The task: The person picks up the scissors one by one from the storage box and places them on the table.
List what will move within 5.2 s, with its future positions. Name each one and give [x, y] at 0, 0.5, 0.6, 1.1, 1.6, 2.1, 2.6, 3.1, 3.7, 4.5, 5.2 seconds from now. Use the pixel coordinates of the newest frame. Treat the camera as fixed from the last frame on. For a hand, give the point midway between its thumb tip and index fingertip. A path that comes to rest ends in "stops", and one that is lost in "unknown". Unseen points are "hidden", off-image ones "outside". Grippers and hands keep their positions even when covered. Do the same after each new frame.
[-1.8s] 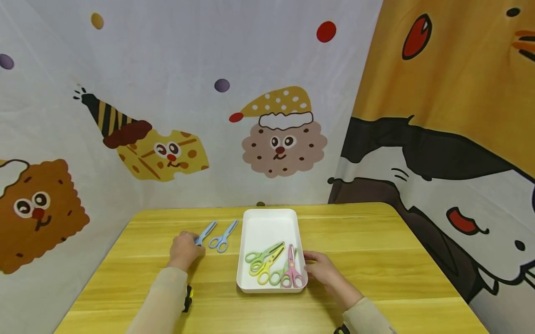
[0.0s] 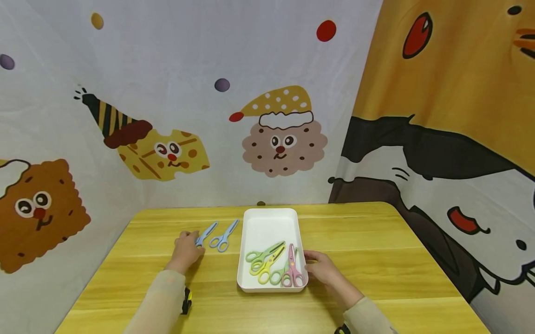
green scissors: [262, 255] [262, 255] [262, 255] [262, 255] [262, 255] [262, 255] [262, 255] [262, 255] [262, 255] [276, 246] [274, 245]
left hand: [201, 241] [205, 233] [207, 231] [222, 228] [240, 231] [254, 236] [266, 243] [274, 254] [269, 254] [268, 264] [266, 265]

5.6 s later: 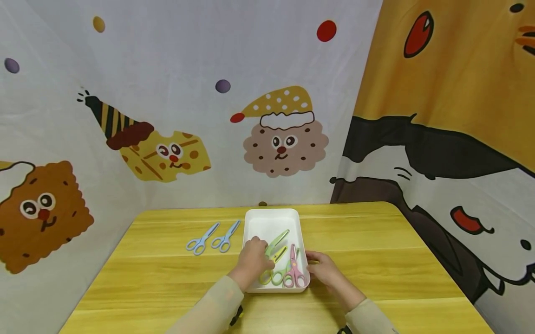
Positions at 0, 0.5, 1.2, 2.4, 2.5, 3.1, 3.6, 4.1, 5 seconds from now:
green scissors: [273, 243] [272, 241] [259, 231] [227, 229] [225, 228] [208, 227] [194, 231] [184, 236] [179, 236]
left hand: [270, 261] [270, 256] [258, 242] [227, 237] [225, 237] [207, 237] [194, 241] [182, 246] [175, 248]

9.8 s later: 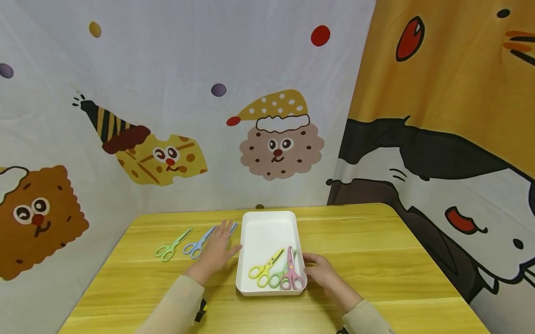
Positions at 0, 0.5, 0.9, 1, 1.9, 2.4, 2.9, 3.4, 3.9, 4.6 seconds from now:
yellow scissors: [266, 269] [266, 269] [266, 269] [266, 269] [266, 269] [266, 269] [268, 264] [267, 262] [268, 259] [266, 251]
left hand: [237, 234] [252, 241] [263, 250] [265, 254] [271, 272] [269, 277] [266, 278] [263, 278] [265, 273] [264, 264]

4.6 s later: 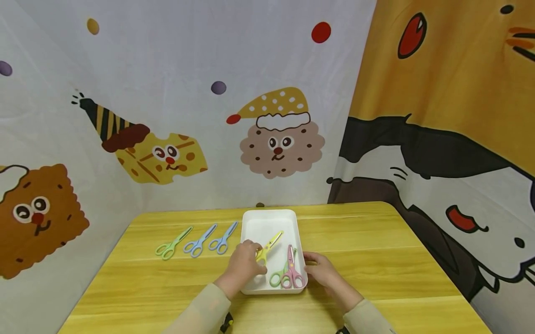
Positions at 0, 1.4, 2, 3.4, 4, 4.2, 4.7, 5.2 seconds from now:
yellow scissors: [266, 250] [246, 242] [237, 243] [222, 255] [221, 265] stops
left hand: [264, 263] [246, 253] [236, 253] [219, 266] [217, 277] [218, 279] stops

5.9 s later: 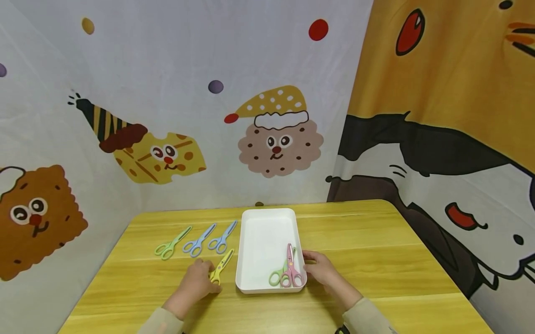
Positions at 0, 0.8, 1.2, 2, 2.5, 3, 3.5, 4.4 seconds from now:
left hand: [217, 283] [219, 279] [221, 262] [233, 245] [247, 244] unknown

